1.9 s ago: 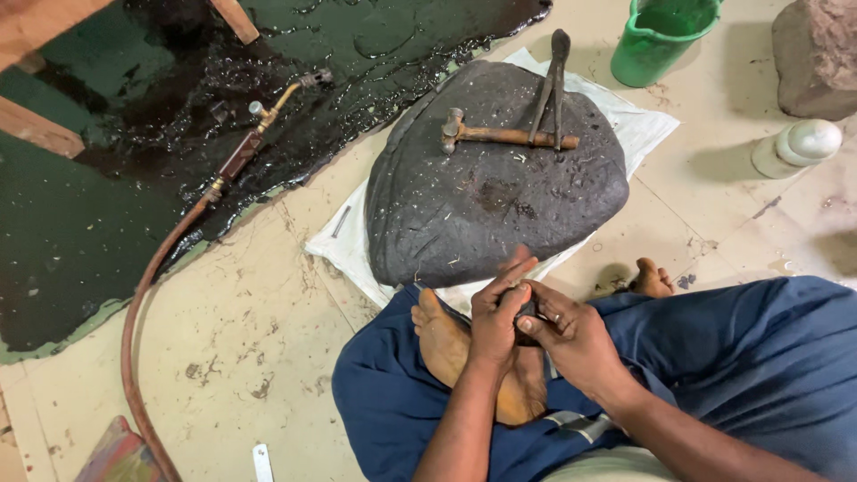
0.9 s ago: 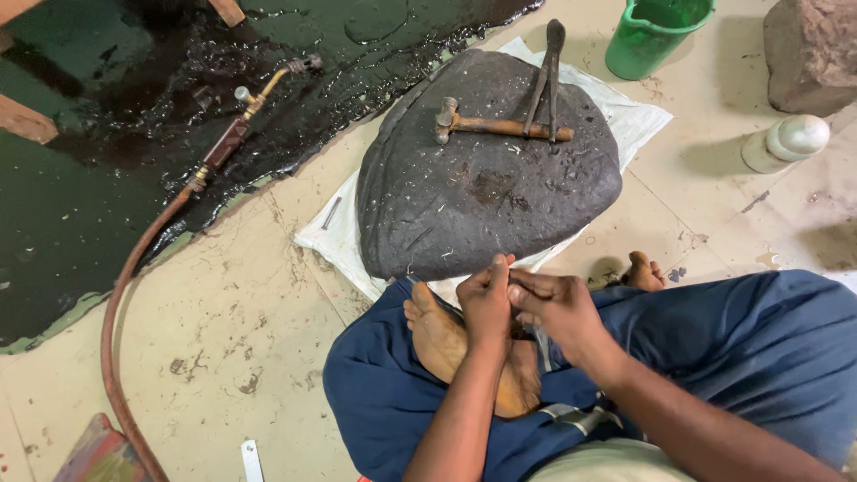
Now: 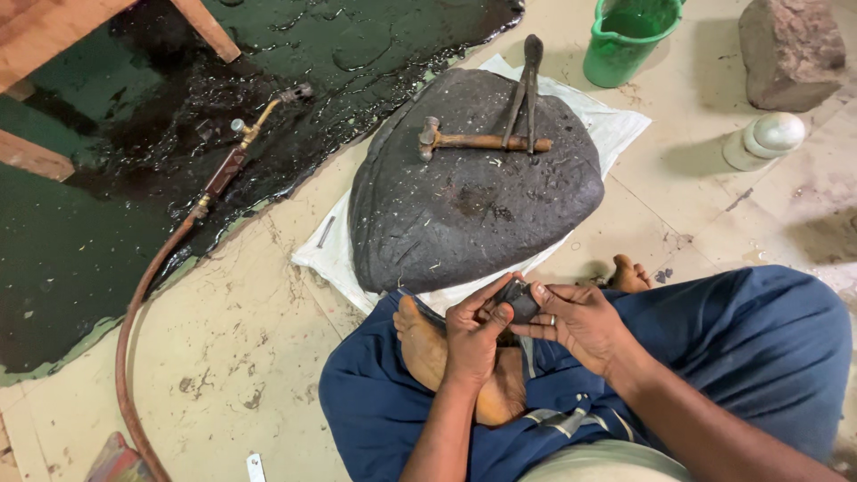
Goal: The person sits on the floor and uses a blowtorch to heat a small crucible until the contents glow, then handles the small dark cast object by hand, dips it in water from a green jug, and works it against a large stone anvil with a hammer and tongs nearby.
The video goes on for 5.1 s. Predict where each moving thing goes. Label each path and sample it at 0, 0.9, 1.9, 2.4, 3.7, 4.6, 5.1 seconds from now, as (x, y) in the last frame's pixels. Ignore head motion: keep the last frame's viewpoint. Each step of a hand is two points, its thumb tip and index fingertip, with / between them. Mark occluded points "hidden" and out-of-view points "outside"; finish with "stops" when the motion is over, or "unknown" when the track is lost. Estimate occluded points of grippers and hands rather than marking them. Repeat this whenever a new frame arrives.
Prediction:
black wax-like ball: (517, 301) (636, 224) (648, 231) (619, 234) hidden hidden (611, 232)
left hand: (515, 308)/(512, 276) (515, 301)/(520, 278) (511, 293)/(513, 284) (597, 274)/(594, 226) (608, 248)/(608, 220) (604, 249)/(613, 197) (593, 267)/(581, 222)
right hand: (540, 286)/(518, 296) (634, 221)/(637, 208) (644, 242)/(647, 210) (629, 242)/(622, 212) (626, 260)/(619, 235) (634, 270)/(626, 257) (604, 253)/(616, 223)

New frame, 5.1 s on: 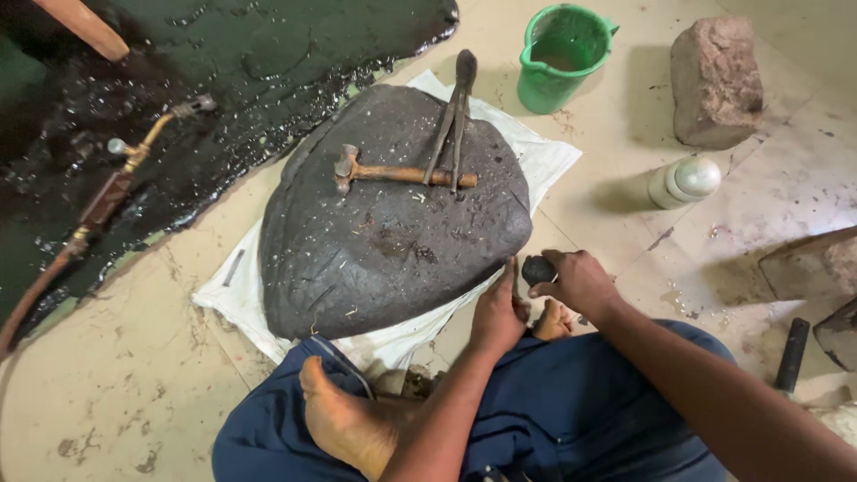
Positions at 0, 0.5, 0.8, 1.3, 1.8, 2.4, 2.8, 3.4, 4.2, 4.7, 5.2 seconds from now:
black wax-like ball: (538, 270) (535, 271) (539, 272) (545, 278) (545, 280) (526, 286) (522, 285) (528, 289) hidden hidden hidden
white dome-shaped mold: (696, 175) (696, 175) (696, 175) (690, 180) (699, 189) (548, 280) (542, 281) (545, 283) hidden hidden hidden
left hand: (520, 306)/(510, 258) (520, 302)/(522, 263) (544, 297)/(527, 246) (546, 294)/(555, 259) (546, 295)/(550, 256) (525, 288)/(536, 260) (541, 289)/(535, 276) (535, 297)/(540, 287) (535, 301)/(544, 287) (527, 297)/(538, 275) (525, 298)/(536, 273)
right hand: (530, 293)/(544, 260) (549, 269)/(571, 251) (683, 190)/(715, 142) (683, 208)/(675, 163) (666, 210)/(684, 165) (549, 309)/(539, 262) (542, 307)/(537, 263) (538, 225)/(544, 206) (525, 231)/(535, 198) (532, 243)/(525, 202) (531, 246)/(524, 204)

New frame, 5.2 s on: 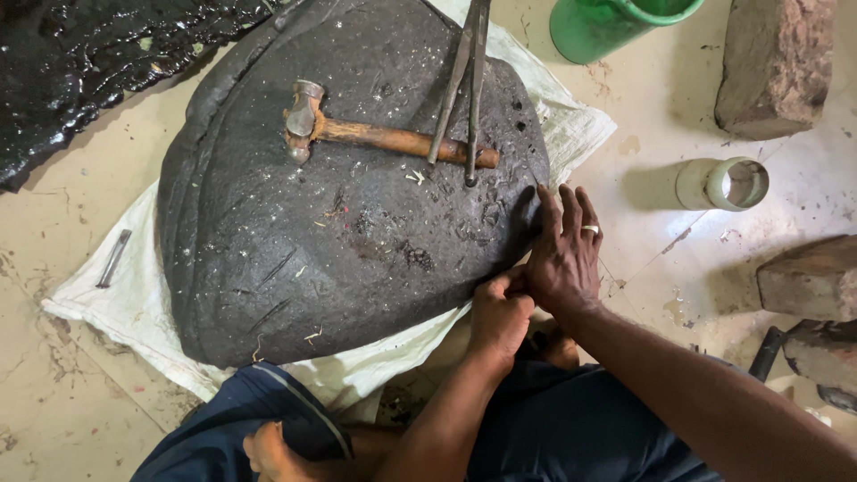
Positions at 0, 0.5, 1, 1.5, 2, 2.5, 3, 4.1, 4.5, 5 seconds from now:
black wax-like ball: hidden hidden hidden hidden (523, 439) outside outside outside outside outside
white dome-shaped mold: hidden hidden (546, 289) (556, 285) outside outside outside outside outside (649, 282)
left hand: (528, 302)/(540, 269) (529, 304)/(539, 266) (517, 299)/(514, 252) (483, 318)/(478, 271) outside/(526, 398) outside outside outside outside/(451, 471) outside/(386, 475)
right hand: (543, 240)/(545, 187) (540, 240)/(542, 185) (544, 224)/(567, 174) (537, 263)/(543, 240) (533, 445)/(548, 372) outside outside/(529, 445) outside outside/(476, 479) (618, 293)/(634, 241)

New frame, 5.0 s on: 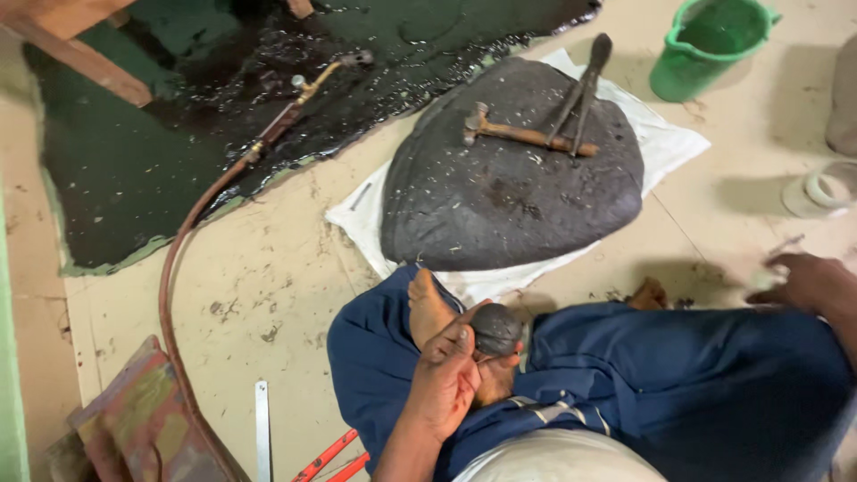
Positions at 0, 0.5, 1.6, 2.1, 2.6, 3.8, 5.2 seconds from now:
black wax-like ball: (494, 329) (521, 323) (719, 260) (712, 247) (704, 231) stops
white dome-shaped mold: (763, 281) hidden hidden (817, 306) stops
brass blowtorch with hose: (297, 103) (297, 103) (292, 123) (353, 126) (444, 131) (554, 217) (549, 214)
black and green gas lighter: outside outside outside outside outside (704, 208) (721, 218)
left hand: (465, 330)/(493, 307) (510, 320)/(521, 303) (299, 138)/(279, 120) unknown
right hand: (738, 305)/(760, 261) (677, 291)/(715, 243) (698, 269)/(721, 239) (685, 237)/(700, 208) (837, 371)/outside (727, 188)/(703, 193) (743, 208)/(723, 213)

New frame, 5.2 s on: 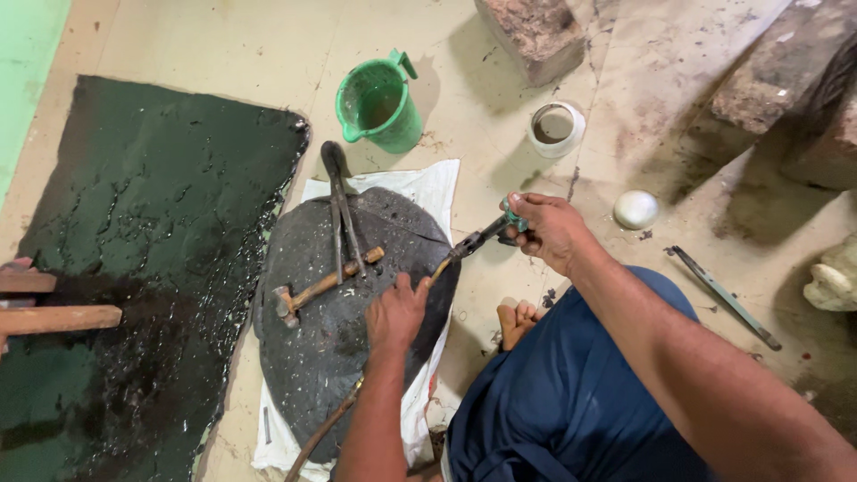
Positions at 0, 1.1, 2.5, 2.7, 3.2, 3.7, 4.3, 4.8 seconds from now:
black wax-like ball: (509, 233) (509, 233) (509, 233) (509, 233) (509, 233) (561, 166) stops
brass blowtorch with hose: (406, 308) (332, 366) (252, 443) (268, 427) (341, 356) (414, 321) (501, 262) (502, 259)
black and green gas lighter: (502, 224) (748, 295) hidden hidden (760, 276) stops
left hand: (426, 280)/(406, 289) (349, 375)/(315, 368) (295, 432)/(280, 435) (303, 413)/(287, 417) (356, 368)/(330, 373) (424, 333)/(400, 346) (491, 292)/(482, 300) (488, 290)/(478, 293)
right hand: (511, 198)/(506, 210) (694, 280)/(695, 242) (388, 109)/(380, 112) (398, 46)/(397, 41) (538, 212)/(519, 192) (557, 180)/(560, 123) (485, 252)/(504, 250) (489, 254)/(502, 244)

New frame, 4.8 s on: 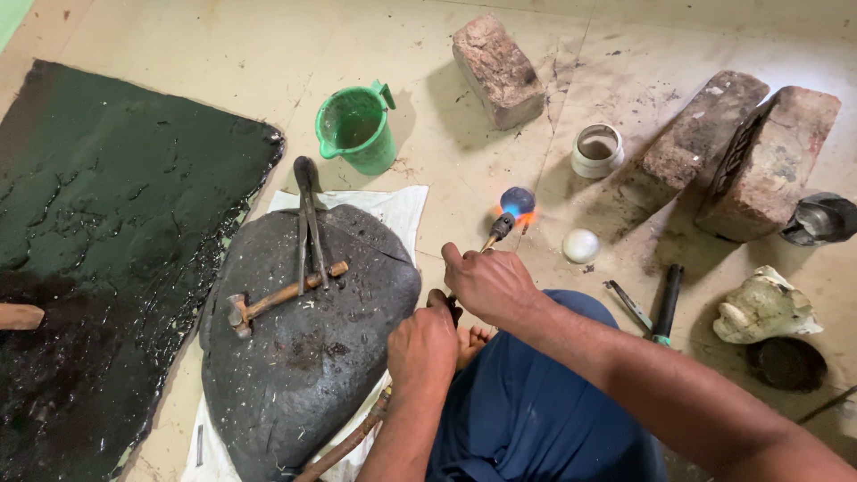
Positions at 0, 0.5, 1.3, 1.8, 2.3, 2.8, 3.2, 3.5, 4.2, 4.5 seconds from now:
black wax-like ball: (517, 204) (517, 204) (517, 204) (517, 204) (517, 204) (517, 204) (517, 204) (520, 208) (499, 201) (490, 191)
brass blowtorch with hose: (462, 281) (461, 291) (444, 330) (434, 329) (418, 329) (340, 318) (330, 322) (319, 328) (354, 329) (379, 312)
long metal tweezers: (633, 311) (633, 311) (635, 320) (629, 332) (635, 343) (635, 343) (635, 343) (635, 343) hidden hidden
left hand: (446, 310)/(437, 312) (436, 317)/(428, 324) (449, 347)/(421, 351) (443, 346)/(411, 344) (427, 346)/(395, 349) (357, 332)/(322, 348) (345, 335)/(314, 350) (335, 341)/(302, 353) (366, 343)/(336, 356) (390, 326)/(363, 338)
right hand: (450, 276)/(463, 267) (444, 283)/(457, 273) (643, 330)/(647, 328) (634, 345)/(639, 341) (769, 402)/(779, 393) (576, 210)/(564, 189) (538, 181)/(511, 167) (550, 187)/(517, 177) (512, 202)/(525, 175) (503, 192)/(519, 169)

